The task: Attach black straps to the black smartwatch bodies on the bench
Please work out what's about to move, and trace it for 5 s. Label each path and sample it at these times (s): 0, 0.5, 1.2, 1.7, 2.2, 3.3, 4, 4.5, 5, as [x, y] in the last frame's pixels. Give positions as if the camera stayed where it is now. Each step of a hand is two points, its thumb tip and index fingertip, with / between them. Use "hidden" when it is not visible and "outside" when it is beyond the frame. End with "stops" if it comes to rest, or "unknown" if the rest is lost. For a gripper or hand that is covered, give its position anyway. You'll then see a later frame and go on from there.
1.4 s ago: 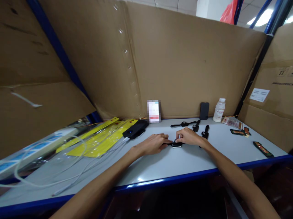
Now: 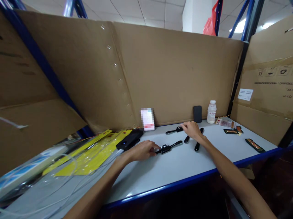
black smartwatch with straps: [165, 148] [156, 147] [160, 136] [173, 129] stops
black smartwatch with straps: [189, 136] [189, 136] [189, 136] [189, 136] [188, 131] [185, 130] stops
black smartwatch with straps: [200, 139] [200, 138] [200, 138] [198, 138] [179, 136] [165, 145] [170, 145] stops
left hand: [154, 155]/[161, 151] [145, 154]/[151, 150] [152, 141]/[155, 138] [163, 132]/[168, 130] [168, 139]/[172, 137] [171, 149]/[169, 146] [169, 150]/[173, 141] [168, 151]/[174, 143] [168, 150]/[174, 143]
right hand: [181, 125]/[183, 130] [197, 125]/[197, 127] [197, 128]/[199, 128] [194, 142]/[197, 139] [181, 134]/[180, 135] unknown

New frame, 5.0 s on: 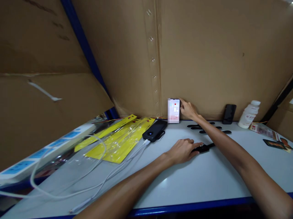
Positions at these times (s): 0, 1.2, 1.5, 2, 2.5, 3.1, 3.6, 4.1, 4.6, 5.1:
right hand: [183, 107]/[178, 97] [180, 107]/[178, 99] [177, 104]/[177, 99] [183, 104]/[181, 100] [184, 111]/[183, 106] [184, 115]/[179, 103] [189, 121]/[179, 113] [187, 124]/[177, 118] [183, 125]/[174, 124] [186, 122]/[174, 116]

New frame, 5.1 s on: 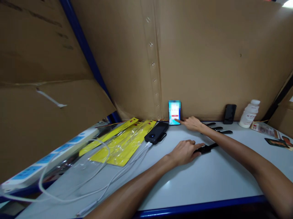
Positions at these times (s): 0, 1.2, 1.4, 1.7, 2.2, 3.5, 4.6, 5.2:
right hand: [187, 123]/[175, 117] [184, 112]/[174, 100] [182, 112]/[171, 101] [181, 112]/[170, 100] [182, 111]/[172, 100] [180, 110]/[169, 100] [180, 111]/[170, 101] [186, 113]/[178, 100]

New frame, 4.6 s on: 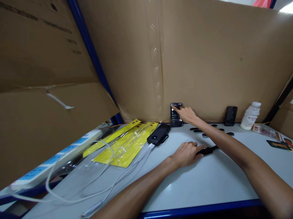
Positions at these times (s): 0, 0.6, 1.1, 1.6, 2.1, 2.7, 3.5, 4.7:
black smartwatch with straps: [207, 151] [207, 151] [207, 151] [208, 151] [207, 151] [206, 151] [200, 150] [202, 149]
right hand: [182, 113]/[172, 103] [188, 115]/[180, 102] [190, 120]/[178, 113] [190, 120]/[177, 113] [190, 116]/[182, 104] [207, 123]/[201, 117] [202, 145]/[205, 147] [203, 144]/[203, 145]

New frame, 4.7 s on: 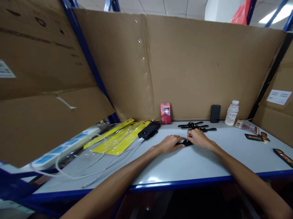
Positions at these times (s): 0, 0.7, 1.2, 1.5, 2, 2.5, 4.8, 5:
right hand: [188, 138]/[188, 140] [181, 125]/[181, 126] [170, 115]/[173, 113] [169, 110]/[172, 115] [167, 113]/[171, 119] [166, 119]/[170, 122] unknown

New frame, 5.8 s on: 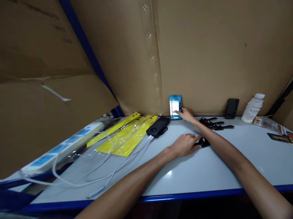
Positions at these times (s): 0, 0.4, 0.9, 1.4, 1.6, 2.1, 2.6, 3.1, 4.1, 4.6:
left hand: [199, 146]/[201, 138] [200, 146]/[201, 138] [198, 145]/[201, 138] [197, 144]/[197, 141] [197, 143]/[196, 142] [197, 144]/[199, 137] stops

